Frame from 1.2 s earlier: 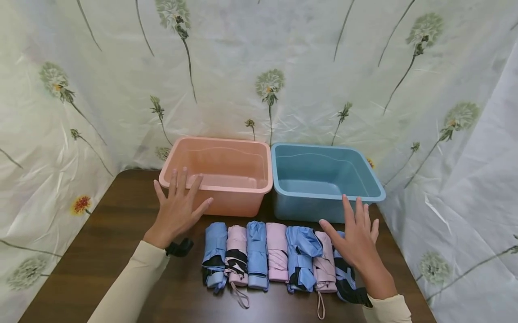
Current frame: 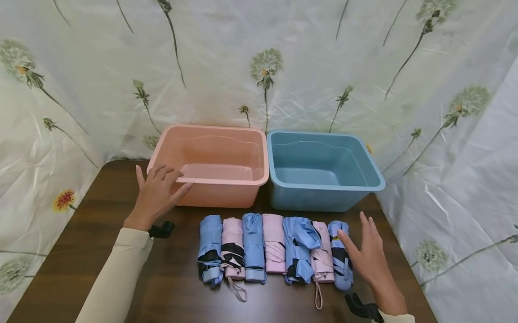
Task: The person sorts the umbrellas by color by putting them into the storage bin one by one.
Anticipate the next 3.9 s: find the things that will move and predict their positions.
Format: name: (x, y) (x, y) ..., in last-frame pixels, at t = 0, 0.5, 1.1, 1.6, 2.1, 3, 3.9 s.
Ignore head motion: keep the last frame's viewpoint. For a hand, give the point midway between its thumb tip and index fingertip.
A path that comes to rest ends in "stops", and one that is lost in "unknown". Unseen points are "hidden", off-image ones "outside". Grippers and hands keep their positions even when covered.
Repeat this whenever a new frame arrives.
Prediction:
blue folded umbrella with black stripes and yellow tag: (341, 256) (341, 256) (341, 256) (340, 256) (340, 256) (343, 259) (355, 255)
right hand: (358, 219) (362, 229) (354, 237) (347, 241) (347, 241) (352, 244) (366, 240)

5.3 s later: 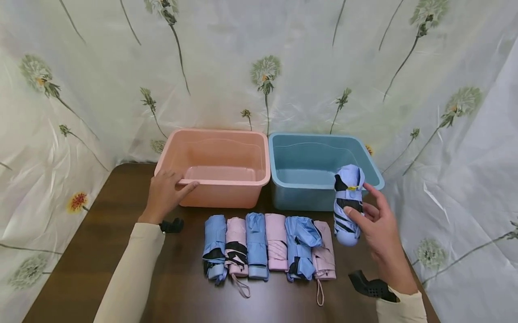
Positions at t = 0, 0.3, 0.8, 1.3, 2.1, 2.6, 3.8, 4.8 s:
blue folded umbrella with black stripes and yellow tag: (348, 205) (348, 186) (338, 168) (325, 145) (305, 141) (303, 146) (297, 154) (288, 162)
right hand: (361, 194) (361, 179) (351, 160) (338, 139) (318, 136) (317, 139) (311, 148) (306, 151)

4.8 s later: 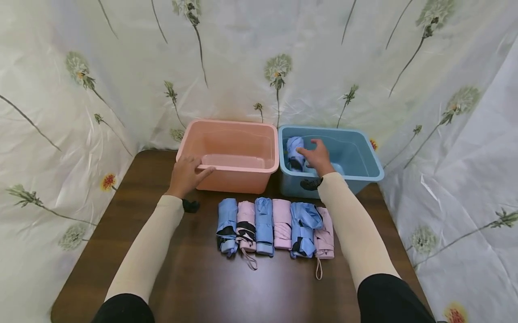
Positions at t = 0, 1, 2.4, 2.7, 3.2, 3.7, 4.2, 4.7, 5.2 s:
right hand: (313, 144) (316, 140) (351, 152) (355, 164) (353, 180) (351, 194) (349, 203) (344, 210) (340, 212)

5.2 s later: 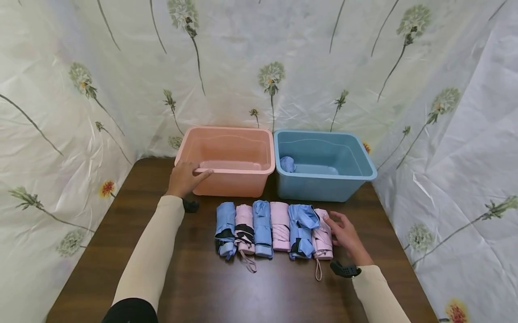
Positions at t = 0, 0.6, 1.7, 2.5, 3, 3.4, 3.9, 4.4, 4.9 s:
pink folded umbrella with wrist strap: (322, 234) (322, 234) (322, 234) (324, 234) (328, 226) (327, 216) (320, 205) (313, 200) (304, 192)
right hand: (336, 212) (336, 216) (330, 220) (335, 220) (341, 212) (341, 204) (335, 192) (328, 187) (318, 179)

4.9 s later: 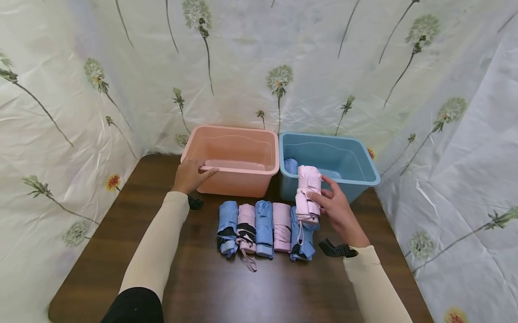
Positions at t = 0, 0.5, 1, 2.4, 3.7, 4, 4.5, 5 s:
pink folded umbrella with wrist strap: (308, 194) (290, 170) (274, 158) (251, 145) (246, 147) (244, 148) (207, 158) (207, 158)
right hand: (323, 182) (311, 161) (296, 149) (273, 139) (264, 144) (263, 145) (259, 141) (258, 140)

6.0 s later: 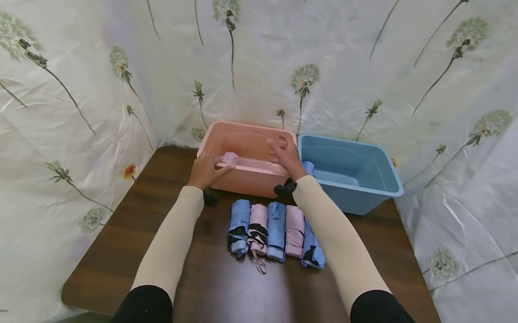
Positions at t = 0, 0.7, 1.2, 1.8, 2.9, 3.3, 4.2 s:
loosely folded blue umbrella: (312, 246) (312, 246) (312, 246) (312, 246) (312, 246) (312, 246) (333, 239)
right hand: (282, 138) (295, 139) (306, 145) (323, 160) (334, 199) (341, 207) (338, 219)

